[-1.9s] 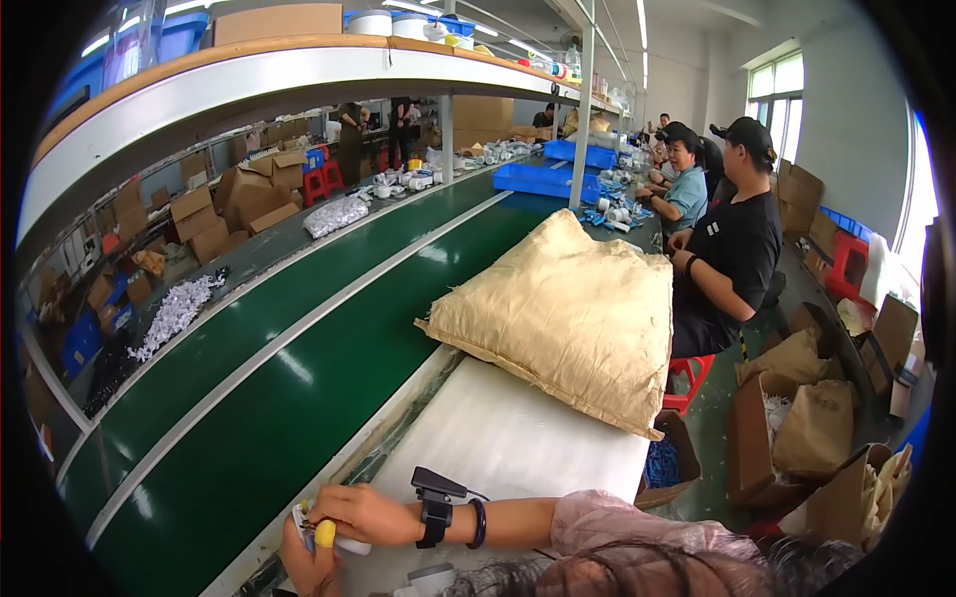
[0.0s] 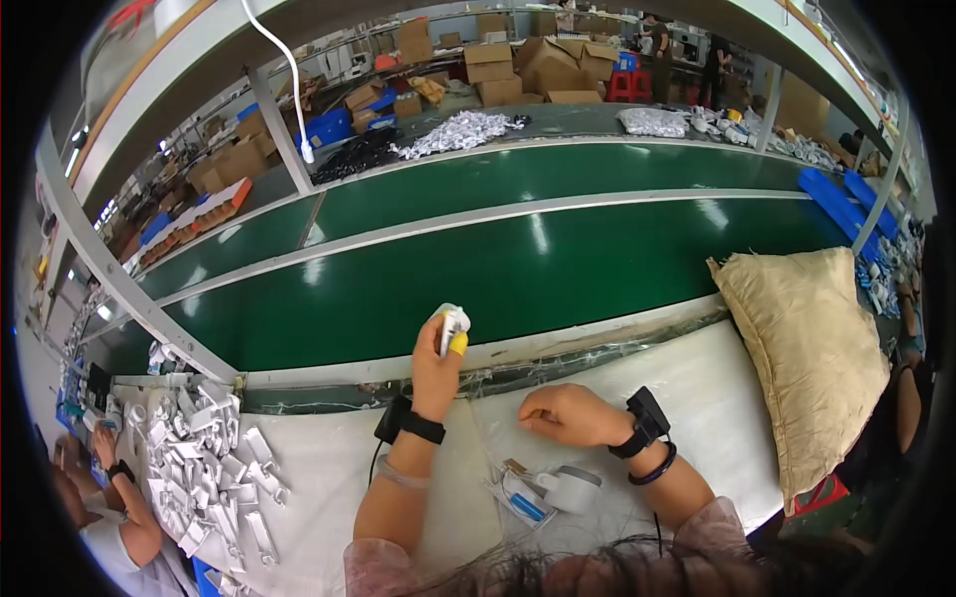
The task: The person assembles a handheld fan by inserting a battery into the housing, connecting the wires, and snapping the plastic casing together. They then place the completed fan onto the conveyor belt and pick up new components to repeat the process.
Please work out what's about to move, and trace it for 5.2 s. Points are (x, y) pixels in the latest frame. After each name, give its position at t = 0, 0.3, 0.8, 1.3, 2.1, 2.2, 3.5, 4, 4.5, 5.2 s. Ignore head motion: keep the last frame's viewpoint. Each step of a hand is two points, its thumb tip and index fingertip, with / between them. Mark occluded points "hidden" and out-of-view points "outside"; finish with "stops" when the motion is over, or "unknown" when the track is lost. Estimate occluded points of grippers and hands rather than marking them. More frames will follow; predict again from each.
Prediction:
white handheld fan with blue battery: (453, 327) (416, 337) (460, 342) (411, 346) stops
white handheld fan with blue battery: (547, 491) (547, 491) (547, 491) (547, 491) (541, 484) (531, 458) (515, 403) (516, 396) (511, 390) (513, 353)
left hand: (457, 342)/(443, 317) (384, 322)/(392, 326) (465, 370)/(468, 347) (431, 333)/(406, 301) (501, 375)/(500, 356) (502, 366)/(505, 352) (497, 363)/(507, 366) (503, 364)/(517, 375) (499, 371)/(508, 375) (596, 344)/(613, 342)
right hand: (531, 426)/(527, 418) (531, 423)/(527, 417) (533, 420)/(529, 414) (533, 422)/(531, 417) (529, 459)/(514, 442) (531, 438)/(515, 421) (541, 372)/(537, 364) (536, 368)/(529, 359) (537, 372)/(538, 365) (517, 379)/(510, 365)

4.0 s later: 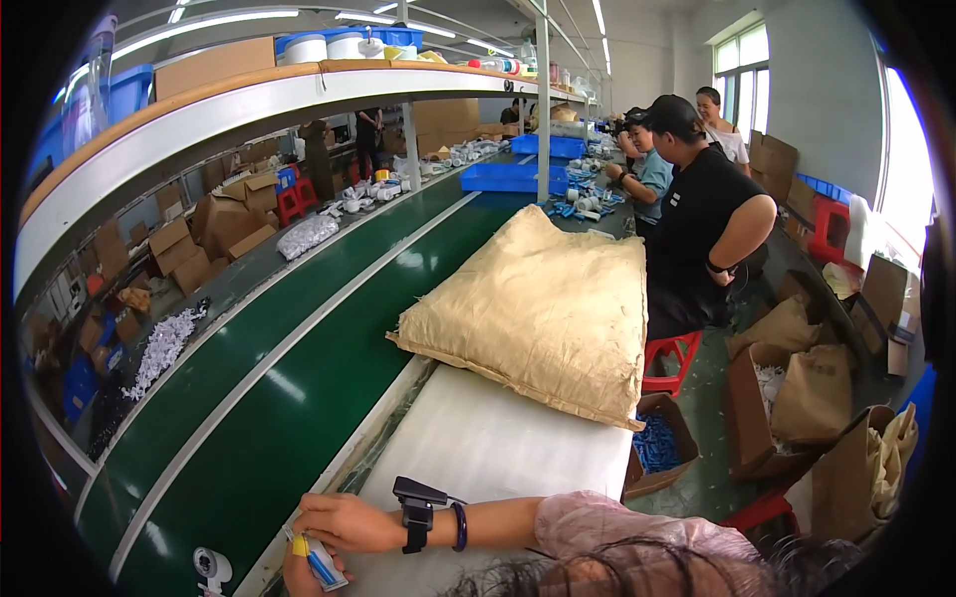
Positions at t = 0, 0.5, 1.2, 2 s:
white handheld fan with blue battery: (320, 561) (313, 559) (284, 535) (310, 562)
left hand: (298, 541)/(320, 540) (303, 547)/(314, 545) (347, 476)/(359, 463) (290, 547)/(292, 531)
right hand: (311, 532)/(299, 530) (315, 534)/(309, 530) (304, 551)/(292, 544) (314, 553)/(304, 547)

